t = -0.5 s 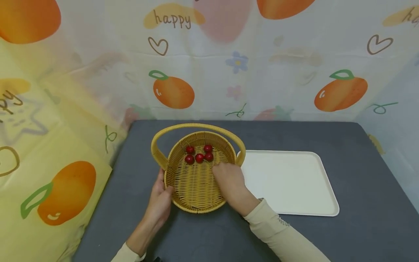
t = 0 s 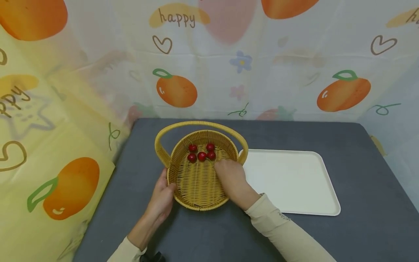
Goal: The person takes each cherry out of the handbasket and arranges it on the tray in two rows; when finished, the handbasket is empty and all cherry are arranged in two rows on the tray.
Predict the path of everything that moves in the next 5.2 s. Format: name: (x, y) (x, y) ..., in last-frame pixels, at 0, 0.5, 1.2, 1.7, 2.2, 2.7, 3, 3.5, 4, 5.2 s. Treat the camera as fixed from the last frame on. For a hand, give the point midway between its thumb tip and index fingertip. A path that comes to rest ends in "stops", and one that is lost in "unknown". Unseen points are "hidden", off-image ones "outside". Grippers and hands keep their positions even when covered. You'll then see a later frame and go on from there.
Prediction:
red cherry: hidden hidden (267, 152) (254, 161) (253, 163) stops
right hand: (218, 172) (216, 175) (260, 154) (248, 163) (247, 165) (245, 164) (246, 164) (246, 163) (254, 151) (197, 152)

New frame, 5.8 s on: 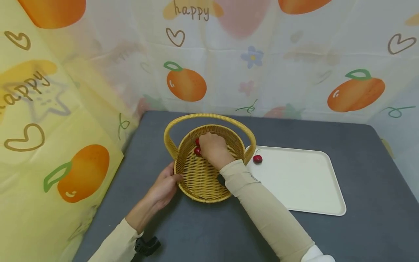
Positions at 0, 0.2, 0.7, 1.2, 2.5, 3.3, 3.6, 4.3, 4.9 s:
red cherry: hidden hidden hidden (205, 160) (284, 151) (282, 159) (279, 159) stops
right hand: (199, 150) (198, 153) (200, 154) (201, 162) (278, 154) (277, 162) (274, 162) (272, 162) (276, 160)

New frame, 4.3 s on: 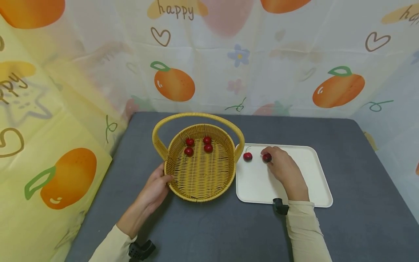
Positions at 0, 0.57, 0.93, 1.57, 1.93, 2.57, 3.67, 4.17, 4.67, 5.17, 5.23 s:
red cherry: (208, 148) (208, 148) (208, 148) (208, 148) (208, 148) hidden hidden hidden hidden (219, 167) (227, 166)
red cherry: (207, 140) (207, 140) (207, 140) (207, 140) hidden hidden hidden (197, 141) (199, 141) stops
right hand: (261, 159) (265, 157) (261, 150) (225, 159) (201, 149) (191, 140) (201, 146) (198, 147) (193, 154) (212, 173) (219, 170)

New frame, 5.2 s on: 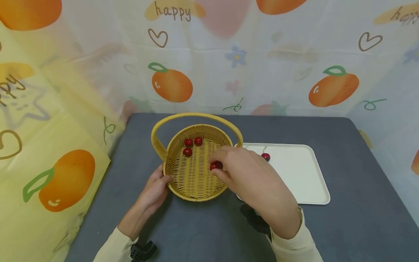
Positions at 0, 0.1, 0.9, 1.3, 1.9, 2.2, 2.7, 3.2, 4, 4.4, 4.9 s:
red cherry: (216, 166) (224, 164) (289, 153) (287, 155) (286, 157) (285, 156) (284, 156) (283, 156) (278, 158) stops
right hand: (209, 171) (216, 168) (282, 155) (279, 158) (277, 158) (276, 157) (276, 158) (275, 157) (273, 143) (261, 135) (212, 144)

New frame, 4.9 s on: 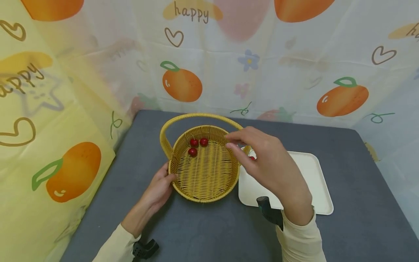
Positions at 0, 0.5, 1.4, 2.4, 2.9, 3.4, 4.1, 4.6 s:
red cherry: (192, 152) (192, 152) (192, 152) (192, 153) (200, 153) (251, 149) (270, 167) (258, 177)
right hand: (223, 146) (185, 144) (186, 154) (189, 155) (197, 158) (244, 153) (264, 170) (252, 180)

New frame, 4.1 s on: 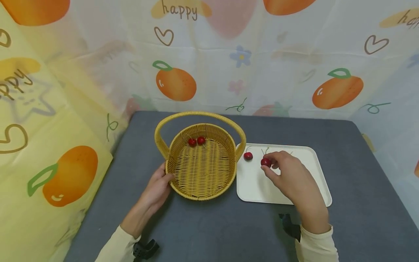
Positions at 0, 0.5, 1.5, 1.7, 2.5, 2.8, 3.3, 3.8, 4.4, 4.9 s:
red cherry: (266, 162) (254, 173) (251, 175) stops
right hand: (260, 166) (249, 176) (245, 177) (246, 176) (240, 164) (218, 156) (190, 138) (184, 145) stops

